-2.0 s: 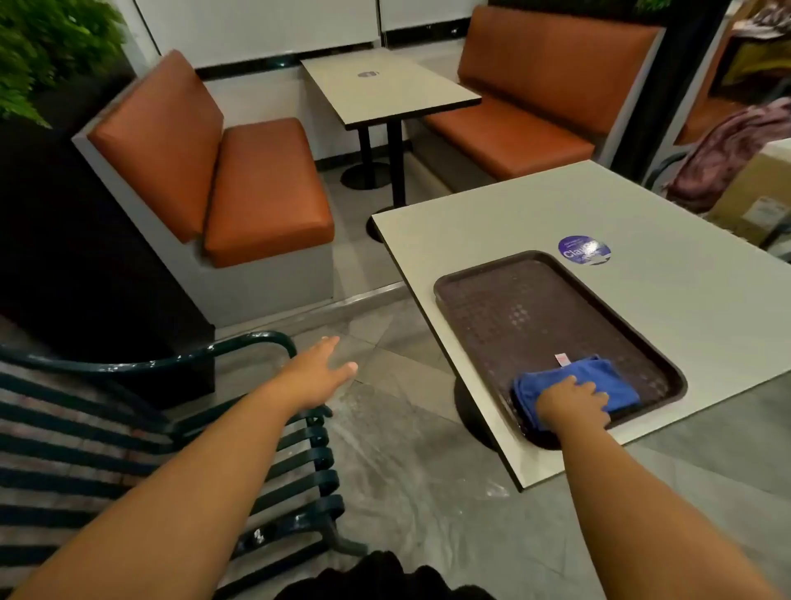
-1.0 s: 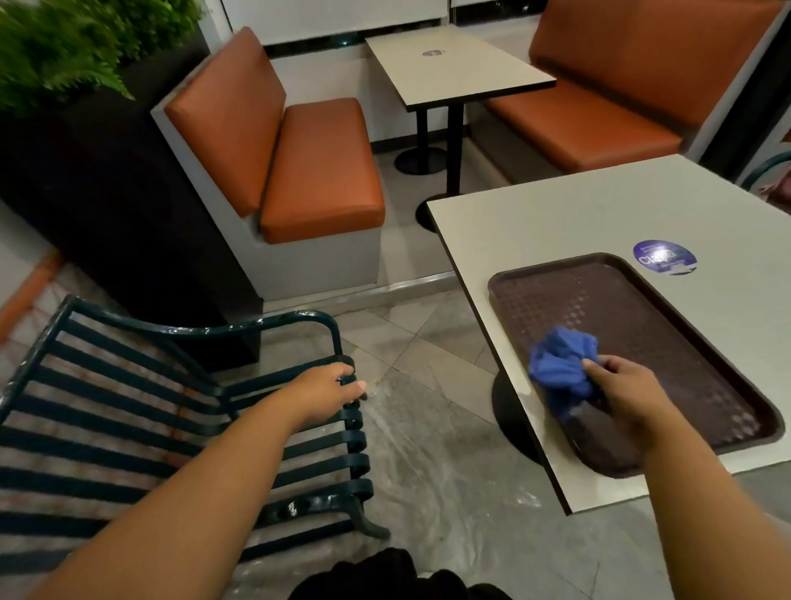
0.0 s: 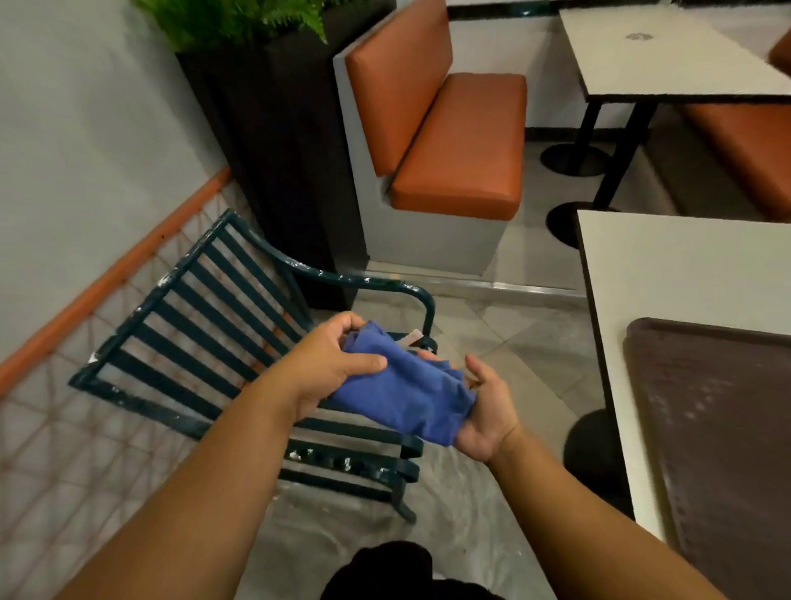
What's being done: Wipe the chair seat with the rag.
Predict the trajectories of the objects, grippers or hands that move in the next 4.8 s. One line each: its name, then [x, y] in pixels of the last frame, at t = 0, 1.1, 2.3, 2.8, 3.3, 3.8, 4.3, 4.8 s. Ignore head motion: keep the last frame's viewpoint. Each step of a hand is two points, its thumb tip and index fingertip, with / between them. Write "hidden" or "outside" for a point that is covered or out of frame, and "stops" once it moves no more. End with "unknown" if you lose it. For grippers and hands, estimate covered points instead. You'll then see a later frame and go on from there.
blue cloth rag: [402, 390] [371, 443] [385, 467] [395, 483] [394, 483] [377, 463] [401, 497] [399, 499]
left hand: [382, 363]/[376, 343] [361, 414]/[351, 396] [332, 472]/[328, 435] [330, 471]/[319, 435] [341, 472]/[337, 438] [344, 463]/[342, 453] stops
right hand: [456, 350]/[417, 359] [367, 426]/[348, 422] [386, 494]/[386, 459] [399, 477]/[395, 468] [401, 466]/[391, 472] [379, 477]/[377, 462] [404, 469]/[396, 491] [404, 475]/[394, 480]

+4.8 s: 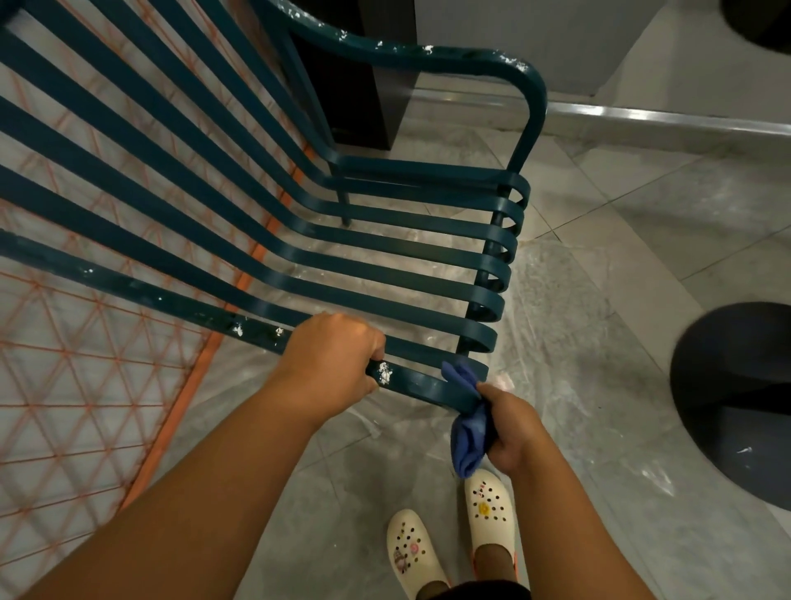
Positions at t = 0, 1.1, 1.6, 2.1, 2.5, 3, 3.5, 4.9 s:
blue cloth rag: [468, 421] [429, 332] [385, 367] [392, 390] [385, 362] [389, 386] [387, 375] [323, 350]
left hand: [382, 371]/[384, 351] [366, 382]/[349, 311] [281, 398]/[267, 337] [275, 397]/[255, 343] [287, 393]/[268, 341] [287, 403]/[267, 354] [284, 412]/[263, 363] [244, 441]/[220, 393]
right hand: [476, 384]/[459, 390] [412, 374]/[416, 334] [357, 389]/[342, 329] [339, 329]/[353, 358] [376, 402]/[340, 343] [359, 356]/[363, 347] [341, 335]/[357, 366] [305, 372]/[266, 320]

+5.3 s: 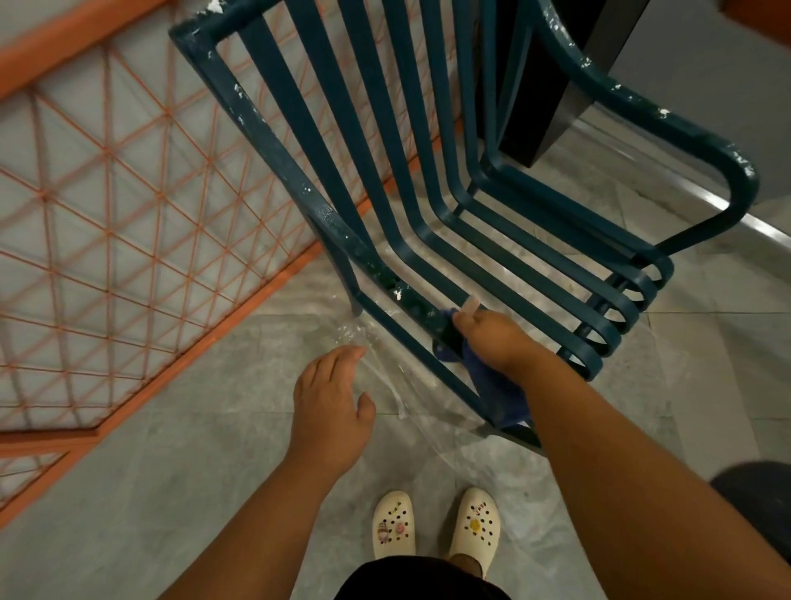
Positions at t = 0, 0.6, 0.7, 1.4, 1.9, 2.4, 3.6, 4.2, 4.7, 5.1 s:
blue cloth rag: [486, 375] [452, 329] [449, 340] [467, 343] [460, 343] [479, 364] [531, 421] [408, 248] [413, 311] [400, 291]
left hand: [366, 391]/[362, 344] [401, 362]/[401, 317] [404, 353]/[405, 306] [390, 343]/[413, 285] [383, 347]/[414, 287] [379, 343]/[414, 284] [396, 348]/[417, 284] [367, 343]/[368, 295] [339, 332]/[333, 290] [340, 326]/[337, 284]
right hand: [457, 308]/[451, 336] [432, 347]/[426, 306] [438, 362]/[421, 320] [439, 346]/[437, 295] [437, 302]/[426, 323] [454, 331]/[447, 355] [503, 363]/[498, 387] [411, 247]/[408, 223] [397, 341]/[389, 287] [384, 316]/[367, 269]

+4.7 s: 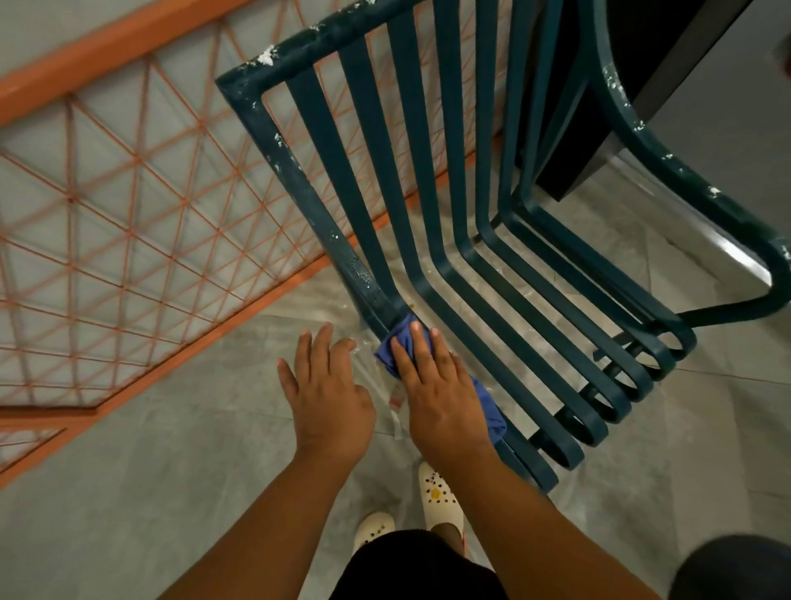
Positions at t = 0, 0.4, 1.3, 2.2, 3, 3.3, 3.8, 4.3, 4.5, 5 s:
blue cloth rag: [426, 369] [416, 349] [421, 347] [376, 300] [409, 344] [372, 304] [386, 301] [402, 321] [393, 314] [428, 357]
left hand: [349, 385]/[348, 340] [351, 380]/[354, 336] [346, 379]/[348, 333] [333, 374]/[334, 326] [321, 377]/[323, 329] [331, 375]/[337, 327] [334, 370]/[344, 322] [336, 369]/[345, 322] [344, 359]/[344, 310] [364, 341]/[368, 286]
right hand: [406, 397]/[405, 341] [397, 372]/[386, 323] [403, 299]/[393, 324] [375, 330]/[364, 274] [409, 380]/[382, 333] [372, 291]/[373, 275] [373, 264]/[363, 290] [394, 288]/[381, 303] [382, 283]/[367, 302] [435, 351]/[422, 353]

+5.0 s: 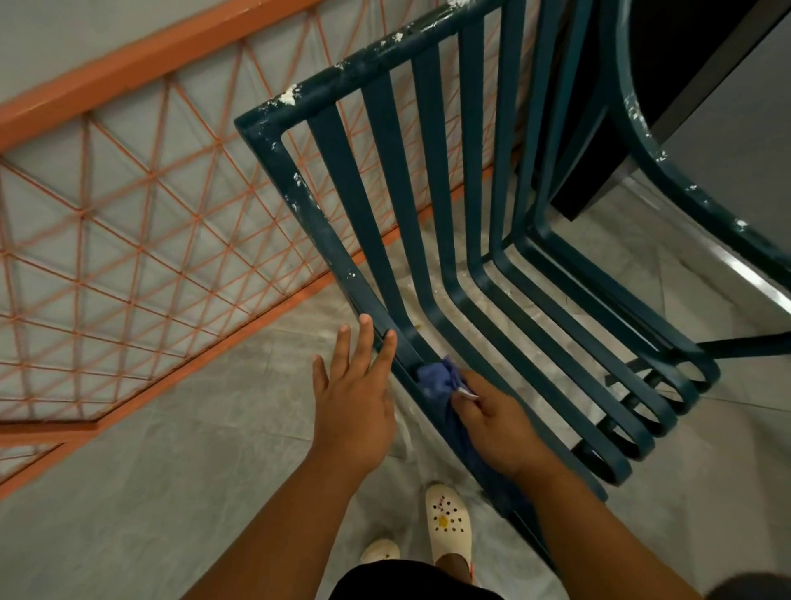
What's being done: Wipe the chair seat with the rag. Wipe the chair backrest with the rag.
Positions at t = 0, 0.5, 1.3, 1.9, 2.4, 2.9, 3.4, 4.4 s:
blue cloth rag: [447, 393] [369, 327] [366, 283] [351, 264] [343, 255] [324, 223] [307, 205] [280, 173]
left hand: [380, 375]/[387, 318] [379, 314]/[387, 301] [387, 297]/[368, 277] [367, 275]/[341, 280] [366, 265]/[329, 269] [341, 241]/[304, 239] [325, 225]/[287, 207] [273, 156]/[256, 157]
right hand: [455, 387]/[441, 389] [381, 331]/[390, 279] [396, 362]/[408, 325] [371, 330]/[385, 318] [357, 306]/[371, 285] [357, 314]/[367, 289] [356, 310]/[365, 292] [353, 306]/[362, 289]

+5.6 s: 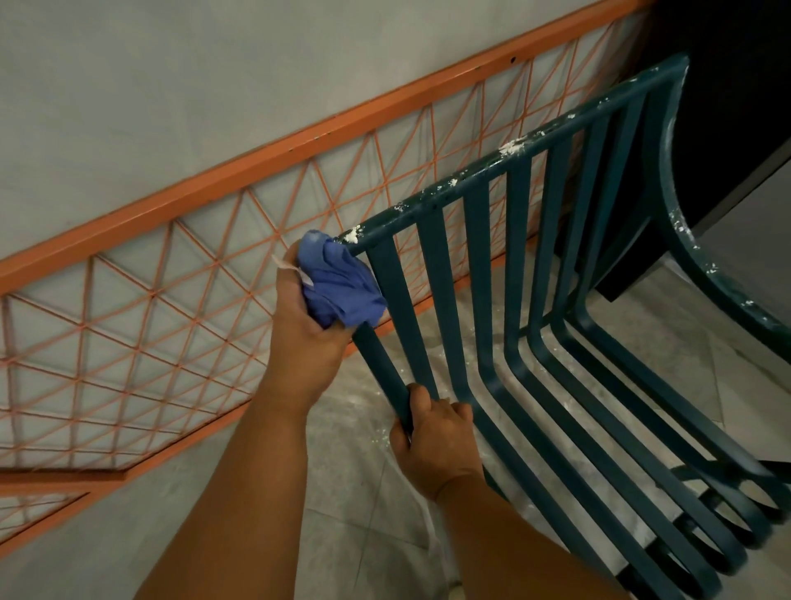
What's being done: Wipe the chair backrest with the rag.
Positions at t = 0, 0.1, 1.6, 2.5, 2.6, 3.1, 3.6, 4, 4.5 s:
blue cloth rag: [337, 285] [339, 284] [326, 264] [299, 251] [277, 234] [371, 246] [366, 235] stops
left hand: [368, 309]/[333, 255] [373, 307]/[330, 252] [350, 283]/[340, 264] [295, 234]/[291, 223] [264, 221]/[273, 201] [389, 272]/[348, 204] [366, 203]/[347, 239] [355, 218]/[360, 193] [358, 191]/[337, 240]
right hand: [393, 412]/[402, 392] [392, 411]/[401, 391] [357, 347]/[376, 346] stops

